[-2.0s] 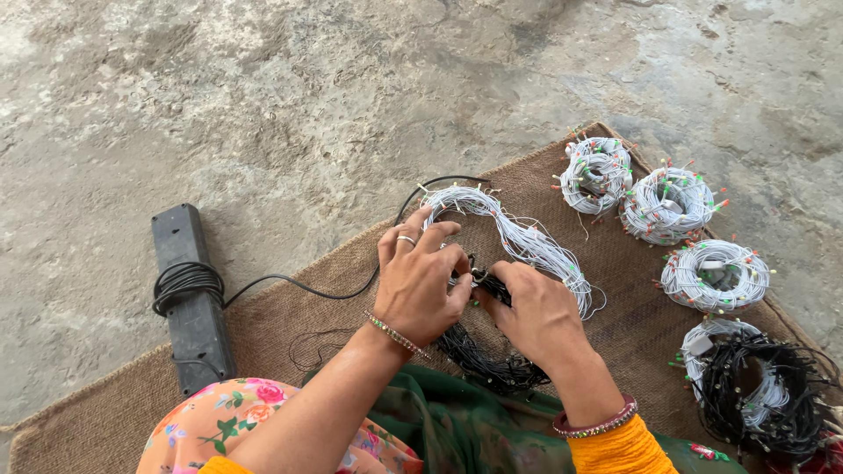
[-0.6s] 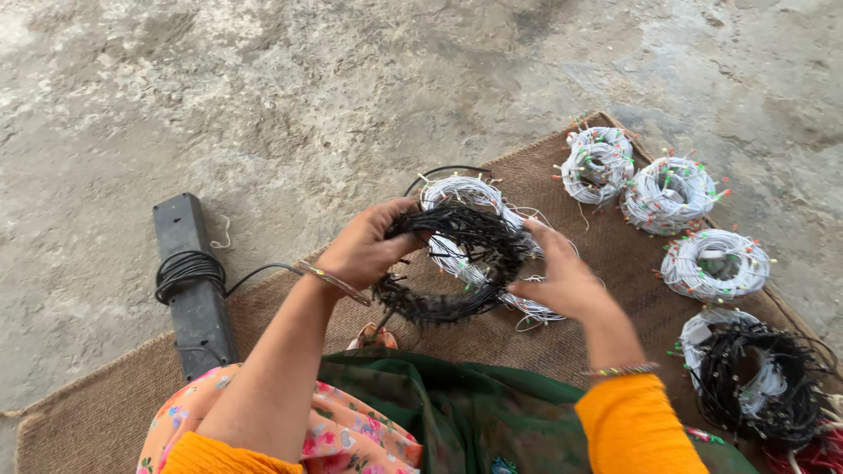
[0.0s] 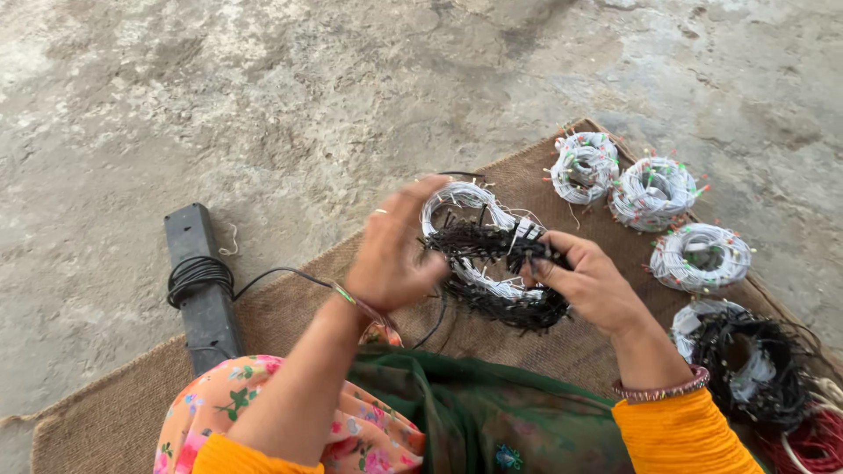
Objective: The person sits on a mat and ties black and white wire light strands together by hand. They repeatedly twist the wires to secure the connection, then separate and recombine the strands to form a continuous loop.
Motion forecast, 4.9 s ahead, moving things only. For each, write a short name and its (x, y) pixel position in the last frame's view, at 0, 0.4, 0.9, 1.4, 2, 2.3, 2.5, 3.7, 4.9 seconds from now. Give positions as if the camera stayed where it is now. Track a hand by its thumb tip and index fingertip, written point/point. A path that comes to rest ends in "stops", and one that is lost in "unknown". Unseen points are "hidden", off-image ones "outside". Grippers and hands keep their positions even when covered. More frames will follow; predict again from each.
black string light coil: (501, 270) (492, 299) (476, 278) (469, 305) (472, 309) (476, 308) (477, 307) stops
short white wire tie: (514, 240) (479, 286) (493, 273) (503, 308) (503, 311) (513, 297) (514, 294) (518, 275) (504, 287)
left hand: (436, 257)/(442, 185) (489, 334)/(482, 305) (477, 288)/(463, 276) (481, 325)/(478, 303) (480, 325)/(481, 305) (489, 329)/(484, 306) (512, 340)/(486, 309) (514, 304)/(489, 299) (507, 314)/(482, 306)
right hand: (530, 262)/(524, 264) (529, 290)/(505, 271) (535, 302)/(521, 248) (521, 316)/(513, 299) (521, 314)/(516, 308) (526, 280)/(521, 283) (527, 273)/(525, 273) (554, 263)/(548, 255) (525, 296)/(527, 283)

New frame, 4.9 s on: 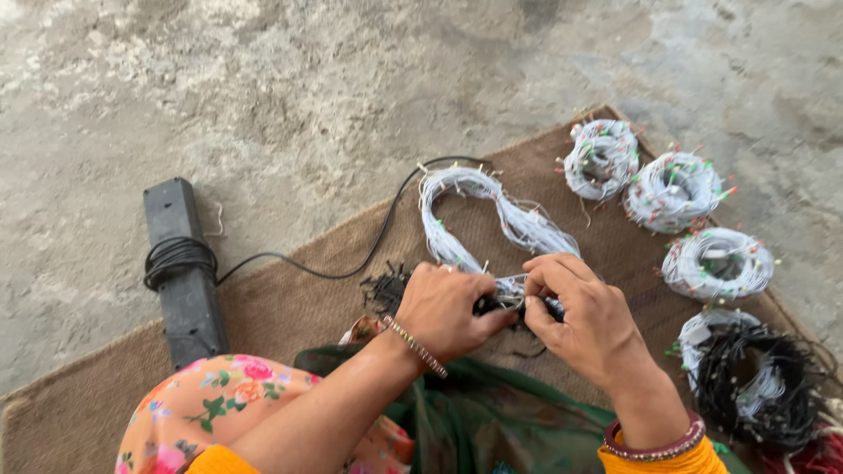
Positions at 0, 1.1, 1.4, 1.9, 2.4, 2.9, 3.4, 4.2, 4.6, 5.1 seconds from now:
short white wire tie: (511, 290) (505, 293) (493, 270) (488, 276) (484, 282) (479, 287) (480, 287) (472, 282) (478, 287) (472, 281)
left hand: (512, 319)/(485, 308) (502, 309)/(482, 303) (482, 265)/(474, 264) (467, 296)/(470, 293) (465, 303)/(467, 297) (463, 288)/(471, 263) (465, 296)/(467, 293) (463, 264)/(457, 260) (469, 291)/(472, 284) (464, 272)/(461, 260)
right hand: (532, 301)/(536, 287) (517, 312)/(520, 280) (513, 308)/(512, 272) (513, 310)/(498, 283) (505, 313)/(493, 289) (506, 312)/(496, 286) (505, 311)/(495, 288) (515, 306)/(502, 278) stops

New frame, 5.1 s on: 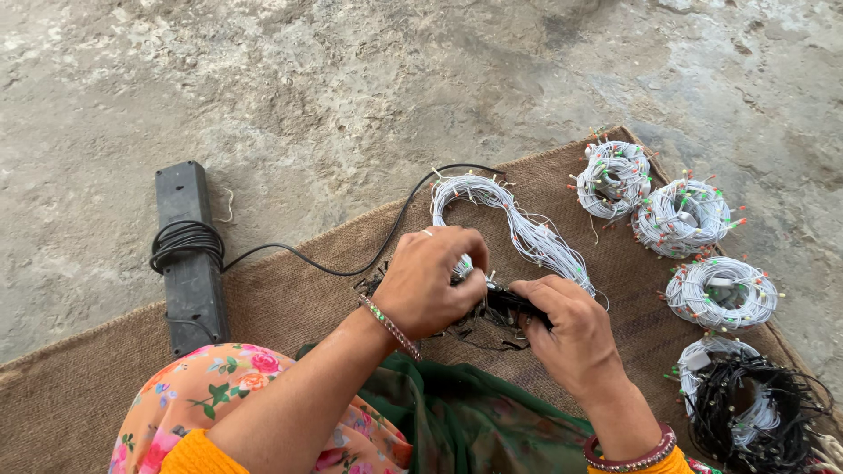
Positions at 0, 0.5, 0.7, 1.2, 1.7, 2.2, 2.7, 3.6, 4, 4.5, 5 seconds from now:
black string light coil: (482, 308) (480, 312) (478, 310) (469, 310) (478, 318) (468, 317) (467, 310) (570, 265) (585, 260) (581, 259) (563, 260)
short white wire tie: (487, 284) (489, 294) (489, 289) (485, 300) (484, 311) (478, 300) hidden hidden (367, 259) stops
left hand: (480, 275)/(478, 263) (481, 298)/(481, 287) (479, 280)/(477, 281) (470, 225)/(483, 253) (469, 315)/(476, 308) (476, 282)/(471, 273) (430, 203)/(422, 178) (421, 261)/(421, 253) (434, 309)/(425, 234) (330, 153)/(353, 180) (161, 141)/(182, 138)
right hand: (532, 313)/(515, 285) (532, 316)/(513, 291) (532, 315)/(515, 287) (533, 314)/(516, 288) (530, 318)/(509, 297) (525, 319)/(509, 296) (528, 309)/(519, 283) (668, 251)/(652, 249) (664, 248)/(644, 248) (668, 251)/(649, 248) (642, 258)/(648, 248)

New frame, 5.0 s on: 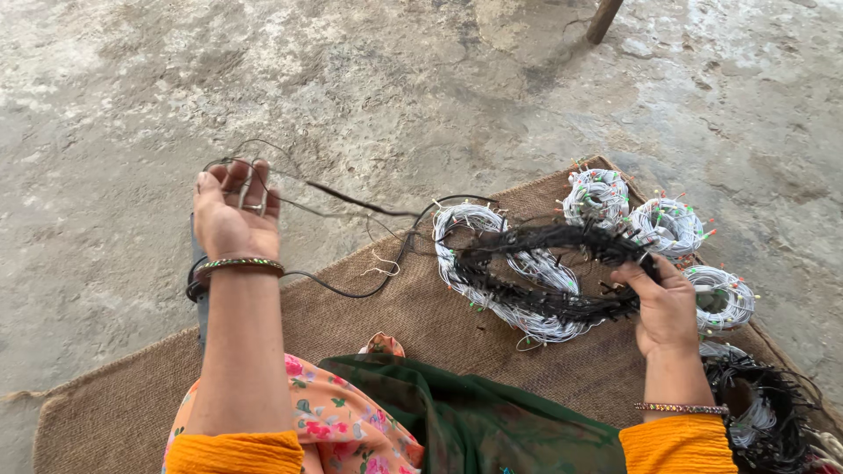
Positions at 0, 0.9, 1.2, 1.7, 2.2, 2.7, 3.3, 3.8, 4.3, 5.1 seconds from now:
black string light coil: (556, 273) (523, 312) (552, 314) (550, 271) (438, 248) (446, 259) (435, 261) (441, 307) (571, 214) (549, 268)
left hand: (211, 179)/(228, 176) (421, 288)/(436, 265) (502, 316)/(507, 299) (431, 186)/(414, 214) (489, 270)/(481, 271) (471, 431)/(540, 427) (470, 253)/(487, 274) (440, 225)/(452, 245) (235, 136)/(259, 144) (111, 167)/(63, 157)
right hand: (625, 265)/(630, 256) (609, 323)/(586, 303) (597, 319)/(598, 319) (582, 265)/(584, 266) (508, 314)/(517, 267) (554, 255)/(529, 249) (468, 341)/(453, 327) (456, 322)/(455, 295) (625, 237)/(637, 230) (559, 273)/(566, 248)

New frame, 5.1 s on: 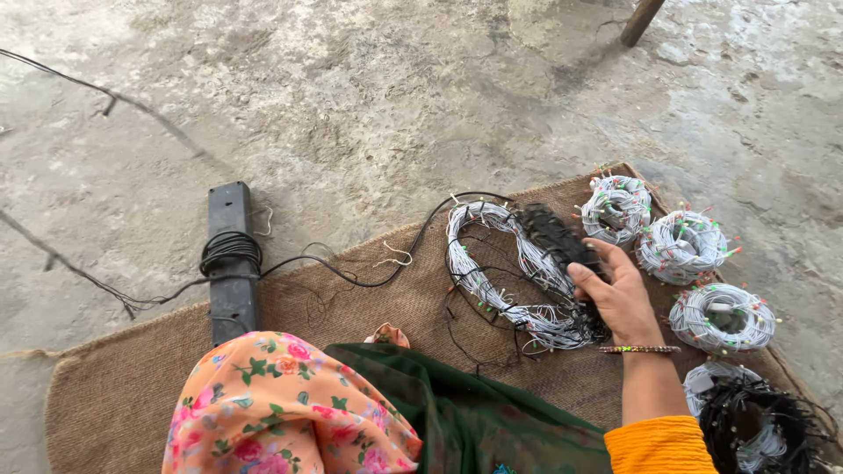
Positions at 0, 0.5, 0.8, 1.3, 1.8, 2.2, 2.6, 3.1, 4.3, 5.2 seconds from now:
black string light coil: (564, 263) (547, 265) (589, 261) (634, 301) (682, 258) (673, 254) (552, 276) (554, 278) (572, 287) (563, 289)
left hand: (131, 129)/(85, 116) (423, 259)/(417, 208) (420, 266)/(412, 218) (476, 342)/(476, 305) (444, 285)/(435, 275) (435, 203)/(440, 221) (438, 208)/(460, 197) (429, 192)/(453, 194) (376, 201)/(383, 204) (455, 279)/(445, 233)
right hand: (573, 270)/(582, 245) (561, 286)/(561, 248) (643, 272)/(636, 229) (799, 293)/(786, 304) (747, 266)/(755, 240) (733, 261)/(751, 241) (567, 267)/(571, 237) (461, 337)/(464, 301) (585, 272)/(581, 284) (565, 268)/(552, 273)

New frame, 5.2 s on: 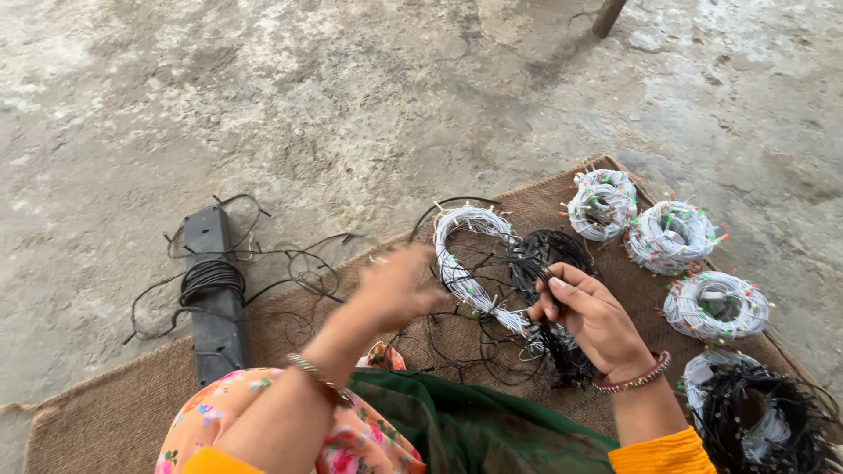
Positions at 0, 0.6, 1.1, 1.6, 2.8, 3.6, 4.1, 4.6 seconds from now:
black string light coil: (556, 303) (550, 303) (550, 306) (555, 307) (547, 310) (584, 304) (583, 319) (616, 341)
left hand: (445, 299)/(431, 252) (480, 313)/(496, 308) (459, 266)/(467, 278) (396, 211)/(409, 220) (167, 161)/(176, 160) (477, 315)/(455, 262) (382, 229)/(394, 253) (221, 202)/(256, 223)
right hand: (556, 281)/(543, 286) (501, 317)/(489, 287) (636, 255)/(621, 260) (735, 249)/(708, 255) (496, 336)/(513, 287) (634, 319)/(619, 284) (614, 288)/(612, 281) (670, 315)/(694, 285)

